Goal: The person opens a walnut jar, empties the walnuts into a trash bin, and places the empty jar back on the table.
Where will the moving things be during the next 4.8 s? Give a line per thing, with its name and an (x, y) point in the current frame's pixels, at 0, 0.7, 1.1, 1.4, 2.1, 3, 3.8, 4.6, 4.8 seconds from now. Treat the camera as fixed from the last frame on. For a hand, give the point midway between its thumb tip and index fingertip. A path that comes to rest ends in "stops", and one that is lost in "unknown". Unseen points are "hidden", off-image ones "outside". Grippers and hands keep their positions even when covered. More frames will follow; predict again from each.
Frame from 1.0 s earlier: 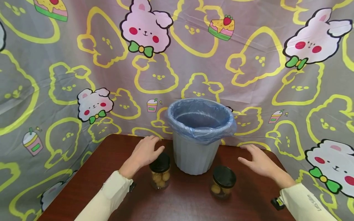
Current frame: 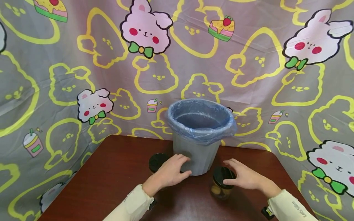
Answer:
clear plastic jar of walnuts: (221, 188) (219, 186) (215, 185) (213, 184) (208, 181) (204, 179) (202, 178) (200, 183) (199, 184)
black jar lid: (224, 177) (222, 176) (221, 175) (221, 173) (219, 173) (216, 172) (213, 170) (212, 174) (212, 176)
left hand: (190, 167) (193, 180) (198, 186) (201, 186) (203, 184) (200, 183) (199, 182) (199, 189) (197, 189)
right hand: (223, 172) (220, 177) (219, 175) (218, 173) (217, 171) (216, 172) (212, 171) (211, 175) (211, 177)

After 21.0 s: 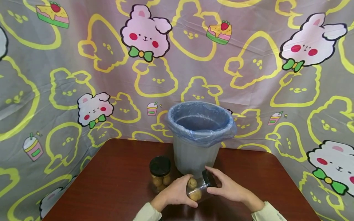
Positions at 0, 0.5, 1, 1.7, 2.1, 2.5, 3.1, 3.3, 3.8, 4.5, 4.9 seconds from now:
clear plastic jar of walnuts: (198, 187) (198, 187) (198, 187) (198, 189) (198, 189) (198, 189) (198, 188) (198, 188) (198, 186) (197, 181) (196, 180)
black jar lid: (210, 180) (209, 179) (210, 180) (211, 183) (212, 184) (213, 182) (214, 179) (215, 178) (218, 177) (222, 176) (223, 176)
left hand: (196, 191) (196, 191) (196, 192) (196, 194) (197, 194) (196, 194) (194, 192) (194, 191) (193, 189) (192, 186) (191, 185)
right hand: (207, 178) (206, 178) (207, 179) (208, 183) (209, 183) (210, 181) (211, 178) (213, 177) (216, 176) stops

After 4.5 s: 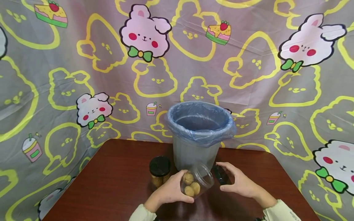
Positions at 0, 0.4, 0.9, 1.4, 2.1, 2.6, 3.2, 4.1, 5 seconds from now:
clear plastic jar of walnuts: (197, 181) (196, 180) (195, 176) (194, 175) (194, 171) (193, 169) (188, 165) (186, 163) (184, 161)
black jar lid: (221, 176) (223, 176) (225, 176) (227, 176) (231, 177) (235, 178) (238, 181) stops
left hand: (192, 186) (191, 185) (191, 182) (190, 179) (190, 177) (189, 174) (185, 170) (183, 169) (181, 165)
right hand: (218, 175) (218, 176) (220, 176) (223, 176) (227, 177) (232, 178) (235, 181) stops

